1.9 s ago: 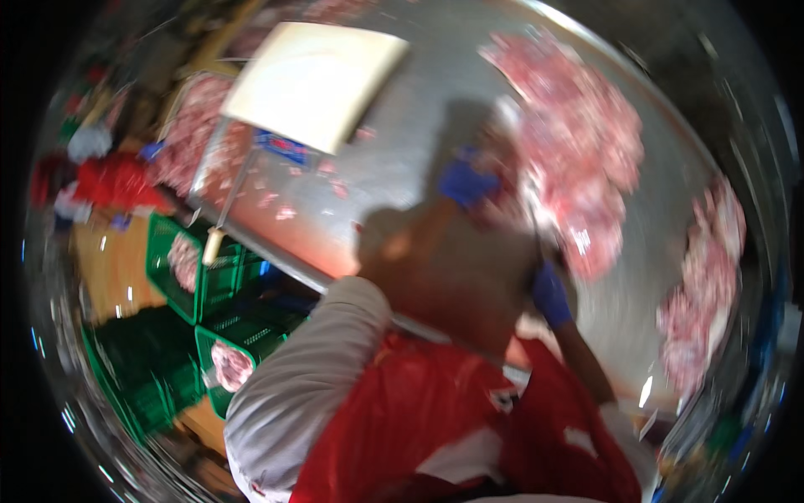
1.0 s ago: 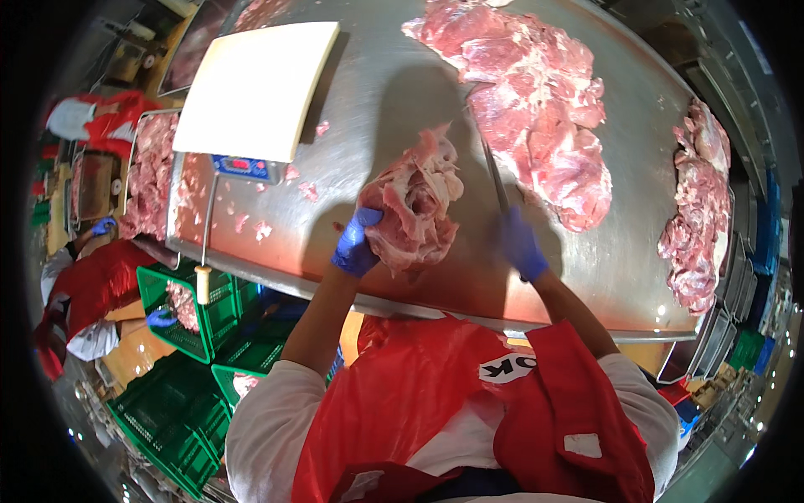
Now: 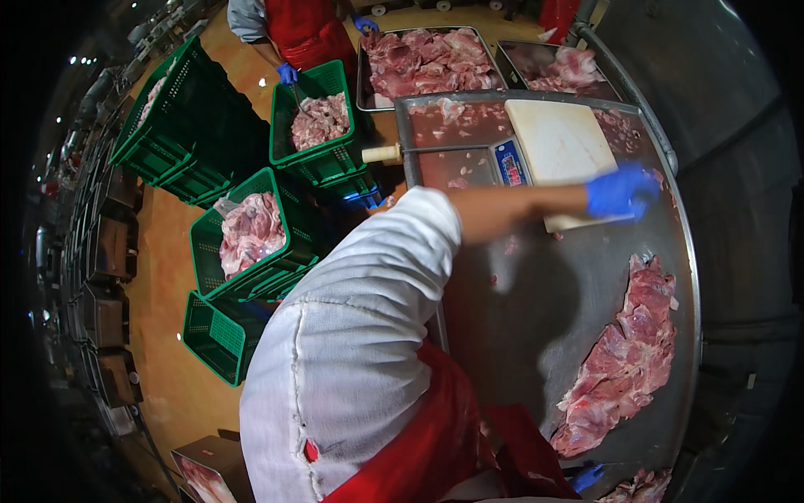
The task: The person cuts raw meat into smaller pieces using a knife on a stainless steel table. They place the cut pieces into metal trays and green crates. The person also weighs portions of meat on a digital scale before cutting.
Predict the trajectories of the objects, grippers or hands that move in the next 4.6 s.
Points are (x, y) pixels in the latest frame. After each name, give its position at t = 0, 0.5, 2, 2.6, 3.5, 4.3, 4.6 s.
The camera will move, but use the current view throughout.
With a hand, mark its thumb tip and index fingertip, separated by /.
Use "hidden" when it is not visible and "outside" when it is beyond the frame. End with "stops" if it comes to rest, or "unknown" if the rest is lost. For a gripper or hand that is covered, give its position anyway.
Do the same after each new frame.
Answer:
black-handled butcher knife: hidden hidden hidden (533, 412) (563, 413) (597, 367) (590, 359)
large slab of raw meat: (624, 358) (624, 358) (624, 358) (624, 358) (604, 358) (591, 341) (594, 339)
left hand: (643, 210)/(654, 195) (470, 330)/(479, 322) (328, 224)/(331, 225) (433, 302)/(446, 299) (548, 371)/(542, 375) (575, 299)/(596, 264) (564, 290)/(586, 271)
right hand: (603, 462)/(595, 462) (601, 428)/(598, 421) (422, 242)/(419, 244) (535, 404)/(530, 400) (546, 416)/(544, 411) (589, 365)/(587, 360) (582, 359)/(576, 356)

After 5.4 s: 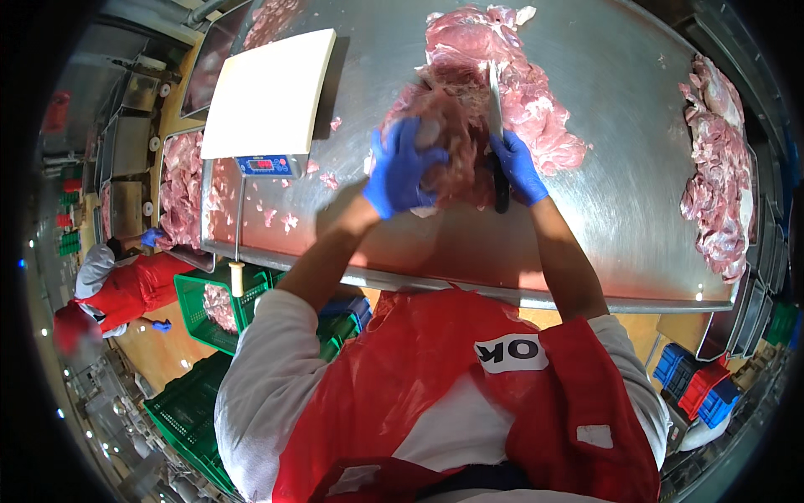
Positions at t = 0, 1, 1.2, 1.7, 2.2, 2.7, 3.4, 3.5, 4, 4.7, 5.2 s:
black-handled butcher knife: (496, 123) (442, 125) (440, 132) (421, 123) (460, 202) (413, 128) (438, 190) (441, 197) (462, 257) (283, 116) (325, 129)
thick round chunk of raw meat: hidden (383, 162) (379, 164) (339, 172) (339, 173) (340, 197) (376, 228) (382, 232) (374, 222) (203, 119) (178, 127)
left hand: (438, 187)/(447, 159) (428, 193)/(420, 160) (422, 181)/(415, 150) (378, 197)/(380, 175) (379, 217)/(387, 212) (345, 203)/(315, 184) (370, 226)/(375, 183) (372, 228)/(384, 191) (351, 229)/(368, 178) (230, 83)/(248, 59) (227, 106)/(228, 63)
right hand: (493, 137)/(488, 140) (465, 142)/(465, 139) (453, 146)/(449, 140) (439, 147)/(440, 143) (484, 229)/(484, 213) (417, 146)/(408, 141) (422, 202)/(415, 195) (432, 216)/(425, 208) (456, 222)/(446, 207) (286, 95)/(279, 103) (316, 147)/(313, 150)

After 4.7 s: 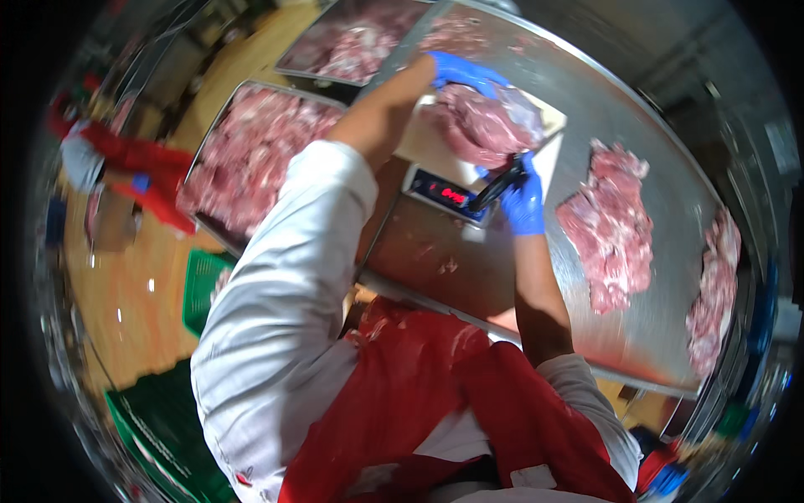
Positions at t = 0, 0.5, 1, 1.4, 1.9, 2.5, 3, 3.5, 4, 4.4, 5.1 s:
black-handled butcher knife: (515, 170) (550, 210) (529, 116) (506, 140) (479, 154) (518, 138) (458, 154) (483, 120) (447, 172) (460, 115) (440, 128)
thick round chunk of raw meat: (487, 123) (511, 131) (500, 124) (504, 113) (503, 121) (485, 115) (485, 119) (492, 120) (484, 128) stops
large flap of raw meat: hidden hidden hidden hidden hidden hidden hidden (440, 106) (411, 94) (406, 118) (362, 115)
left hand: (487, 98)/(508, 88) (488, 123)/(511, 83) (473, 116)/(487, 77) (488, 123)/(490, 88) (482, 113)/(480, 85) (468, 87)/(459, 76) (445, 66)/(438, 73) (418, 101)/(434, 95) (384, 87)/(401, 82) (380, 117)/(396, 108) (345, 120)/(355, 111)
right hand: (531, 155)/(520, 156) (536, 219)/(528, 219) (519, 123)/(513, 127) (499, 129)/(495, 129) (478, 171)/(480, 173) (509, 142)/(509, 147) (453, 170)/(461, 170) (474, 135)/(484, 138) (457, 212)/(462, 191) (442, 139)/(450, 137) (431, 164)/(437, 164)

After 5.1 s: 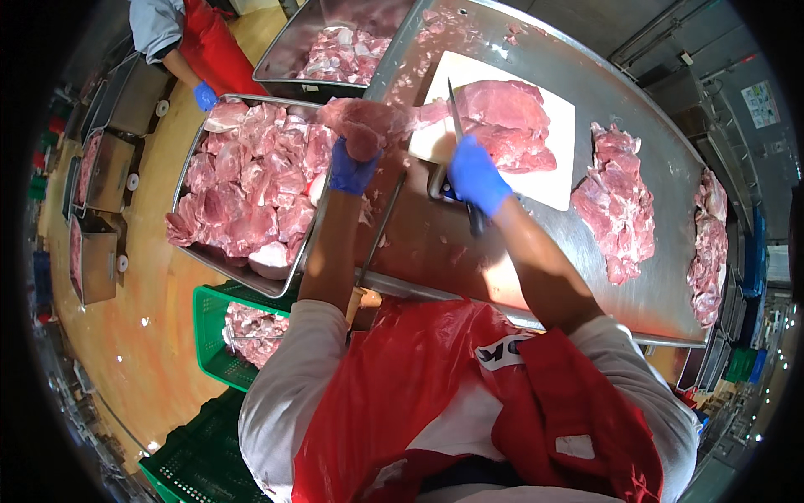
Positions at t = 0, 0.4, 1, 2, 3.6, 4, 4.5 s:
black-handled butcher knife: (459, 130) (464, 164) (440, 116) (537, 79) (494, 147) (536, 213) (481, 110)
thick round chunk of raw meat: (501, 124) (501, 124) (501, 124) (526, 127) stops
large flap of raw meat: (368, 124) (358, 117) (356, 72) hidden hidden hidden hidden
small meat trimming: hidden hidden hidden hidden hidden (449, 118) (455, 137)
left hand: (351, 132)/(359, 121) (327, 123)/(339, 113) (304, 74)/(324, 58) (491, 155)/(514, 97) (476, 160)/(474, 148) (439, 120)/(433, 112) (458, 144)/(452, 127)
right hand: (456, 168)/(460, 166) (462, 205)/(471, 199) (432, 162)/(432, 158) (540, 81)/(533, 87) (502, 172)/(504, 165) (552, 238)/(555, 231) (477, 128)/(487, 121)

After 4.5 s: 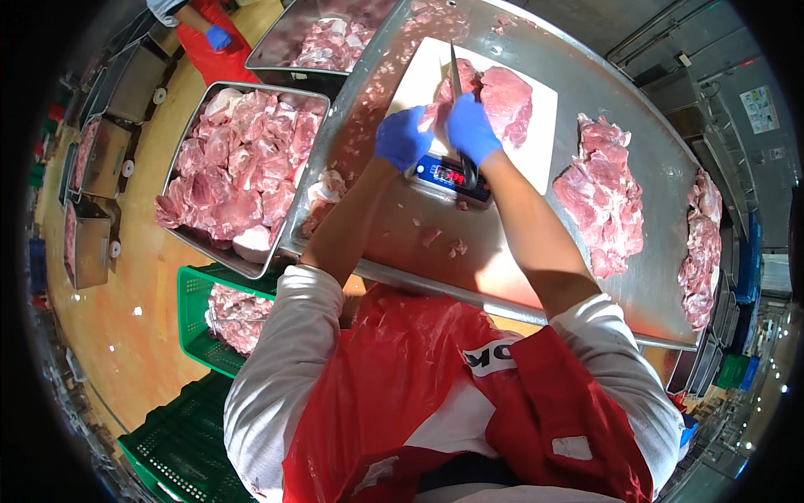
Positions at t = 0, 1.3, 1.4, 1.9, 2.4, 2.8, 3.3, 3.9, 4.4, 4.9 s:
black-handled butcher knife: (457, 93) (467, 188) (516, 196) (536, 115) (536, 156) (500, 98) (468, 101) (481, 121) (475, 142) (503, 204)
small meat trimming: (430, 118) (341, 24) hidden hidden hidden hidden hidden hidden hidden hidden
small meat trimming: hidden hidden hidden hidden hidden hidden (461, 114) (446, 122) (451, 126) (390, 83)
left hand: (432, 125)/(426, 109) (337, 6)/(339, 5) outside (490, 95)/(476, 81) (473, 75)/(477, 49) (484, 122)/(472, 104) (471, 120)/(467, 111) (447, 124)/(445, 104) (437, 126)/(443, 116) (389, 78)/(397, 83)
right hand: (452, 110)/(464, 104) (484, 218)/(486, 212) (516, 223)/(518, 221) (535, 116)/(525, 117) (523, 175)/(518, 179) (495, 121)/(501, 122) (468, 130)/(476, 125) (481, 154)/(487, 142) (478, 165)/(484, 159) (512, 235)/(519, 228)

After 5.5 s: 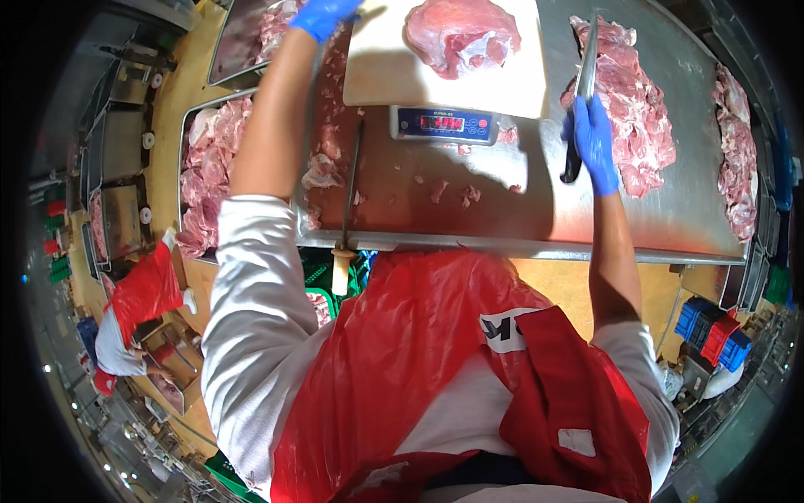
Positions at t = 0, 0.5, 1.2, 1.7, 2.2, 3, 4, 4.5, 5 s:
black-handled butcher knife: (585, 91) (497, 1) (548, 70) (514, 75) (426, 69) (411, 66) (568, 105) (511, 15) (415, 36)
thick round chunk of raw meat: (461, 34) (460, 21) (455, 52) (449, 41) (446, 37) (449, 39) stops
left hand: outside (463, 36)/outside (456, 40)/(448, 4) (431, 34)/(427, 2) (420, 93)/(414, 73) (390, 97)/(386, 80) outside (424, 41)/(414, 17) (402, 73)/(395, 64)
right hand: (575, 98)/(571, 107) outside/(484, 7) (540, 74)/(526, 71) (504, 94)/(497, 98) (463, 94)/(461, 85) (435, 94)/(437, 84) (553, 120)/(548, 124) (500, 16)/(494, 17) (432, 68)/(439, 57)

